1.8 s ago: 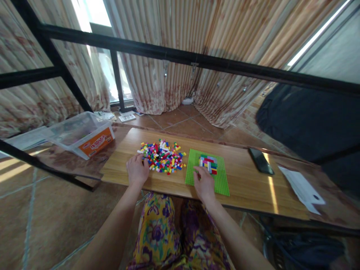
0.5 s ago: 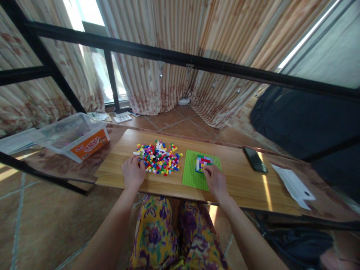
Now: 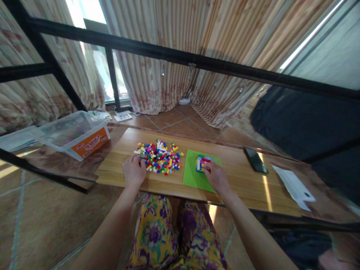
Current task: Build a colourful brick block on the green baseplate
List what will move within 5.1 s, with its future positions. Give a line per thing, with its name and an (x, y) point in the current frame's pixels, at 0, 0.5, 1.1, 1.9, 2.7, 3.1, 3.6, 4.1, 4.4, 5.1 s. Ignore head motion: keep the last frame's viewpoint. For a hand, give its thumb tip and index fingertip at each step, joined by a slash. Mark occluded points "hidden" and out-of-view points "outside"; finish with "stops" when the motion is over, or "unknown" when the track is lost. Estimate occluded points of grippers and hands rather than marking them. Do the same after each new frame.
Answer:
green baseplate with colourful brick block: (202, 170) (202, 170) (202, 170) (204, 171) (211, 178) (210, 177) (208, 171) stops
right hand: (204, 169)/(202, 170) (207, 168)/(205, 170) (207, 168)/(205, 170) (212, 166)/(203, 155) (222, 176)/(218, 166) (218, 176)/(223, 173) (211, 169)/(219, 168) (210, 172)/(218, 169) (222, 173)/(225, 170) (172, 153)/(170, 153)

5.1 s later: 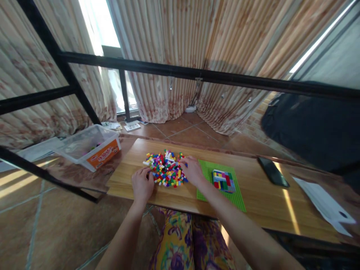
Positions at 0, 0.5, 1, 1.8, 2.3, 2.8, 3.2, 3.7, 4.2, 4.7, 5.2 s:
long white brick: hidden (168, 158) (178, 164) (206, 191) (186, 186) (183, 186) stops
small grey brick: hidden hidden hidden hidden hidden hidden (192, 175) (226, 188) hidden hidden hidden
right hand: (181, 163)/(178, 164) (171, 161)/(172, 162) (182, 167)/(180, 169) (210, 197)/(208, 193) (184, 189)/(183, 184) (179, 176)/(179, 173) (190, 179)/(190, 173) (225, 192)/(223, 184) (222, 188)/(220, 179) (224, 187)/(222, 180) (223, 187)/(220, 183)

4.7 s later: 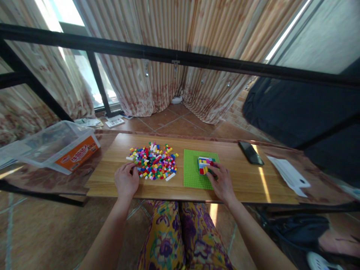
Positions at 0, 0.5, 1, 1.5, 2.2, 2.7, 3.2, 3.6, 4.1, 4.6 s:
left hand: (135, 167)/(137, 166) (136, 167)/(137, 166) (135, 168)/(137, 166) (135, 168)/(138, 167) (128, 168)/(131, 164) (127, 173)/(129, 165) (126, 174)/(127, 163) (126, 172)/(125, 164) stops
right hand: (208, 173)/(206, 167) (208, 173)/(205, 169) (204, 177)/(203, 169) (166, 178)/(164, 175) (164, 178)/(161, 174) (163, 178)/(162, 176) (166, 179)/(162, 175) stops

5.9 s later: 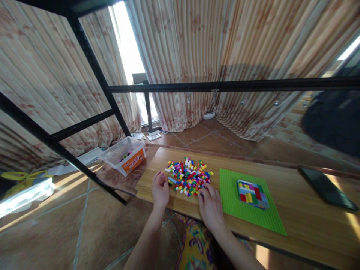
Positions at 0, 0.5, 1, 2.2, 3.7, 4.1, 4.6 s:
left hand: (166, 180)/(166, 174) (167, 181)/(166, 174) (167, 180)/(164, 173) (164, 177)/(168, 176) (170, 178)/(171, 187) stops
right hand: (201, 195)/(198, 194) (201, 195)/(198, 193) (201, 195)/(199, 193) (201, 195)/(199, 193) (227, 187)/(228, 187) (227, 189)/(227, 189) (229, 191)/(228, 191)

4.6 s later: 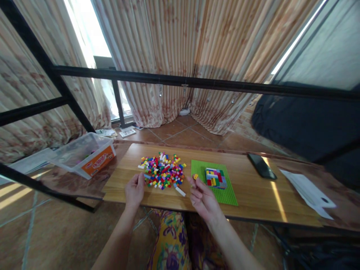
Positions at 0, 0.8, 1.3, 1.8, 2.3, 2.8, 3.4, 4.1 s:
small yellow brick: (195, 177) (199, 179) (202, 182) (207, 189) (218, 189) (215, 181) (212, 182) (212, 181)
left hand: (142, 175)/(144, 184) (178, 185)/(176, 176) (202, 186)/(198, 179) (209, 193)/(204, 188) (221, 194)/(216, 188) (208, 187)/(206, 180) (209, 186)/(213, 178) (209, 186)/(212, 178)
right hand: (196, 180)/(196, 180) (201, 182)/(199, 180) (205, 186)/(200, 180) (213, 194)/(208, 189) (226, 191)/(219, 190) (223, 180)/(219, 180) (215, 176)/(212, 175) (216, 176)/(214, 173)

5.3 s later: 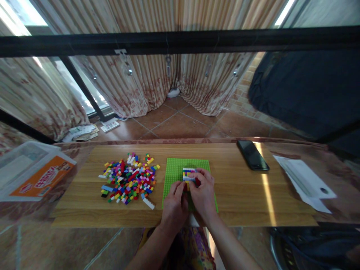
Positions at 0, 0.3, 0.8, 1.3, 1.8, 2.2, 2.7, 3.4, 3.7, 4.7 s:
long white brick: (148, 203) (148, 203) (149, 204) (150, 206) (147, 205) (153, 202) (139, 203) hidden hidden hidden
left hand: (183, 195)/(187, 183) (184, 196)/(187, 182) (156, 207)/(158, 194) (145, 210)/(151, 199) (144, 209)/(148, 207) (151, 206)/(153, 206) (133, 207)/(138, 204) (151, 196)/(151, 189) (147, 184)/(147, 179) (152, 172)/(151, 168)
right hand: (193, 180)/(189, 177) (192, 180)/(188, 176) (218, 181)/(216, 176) (224, 176)/(223, 172) stops

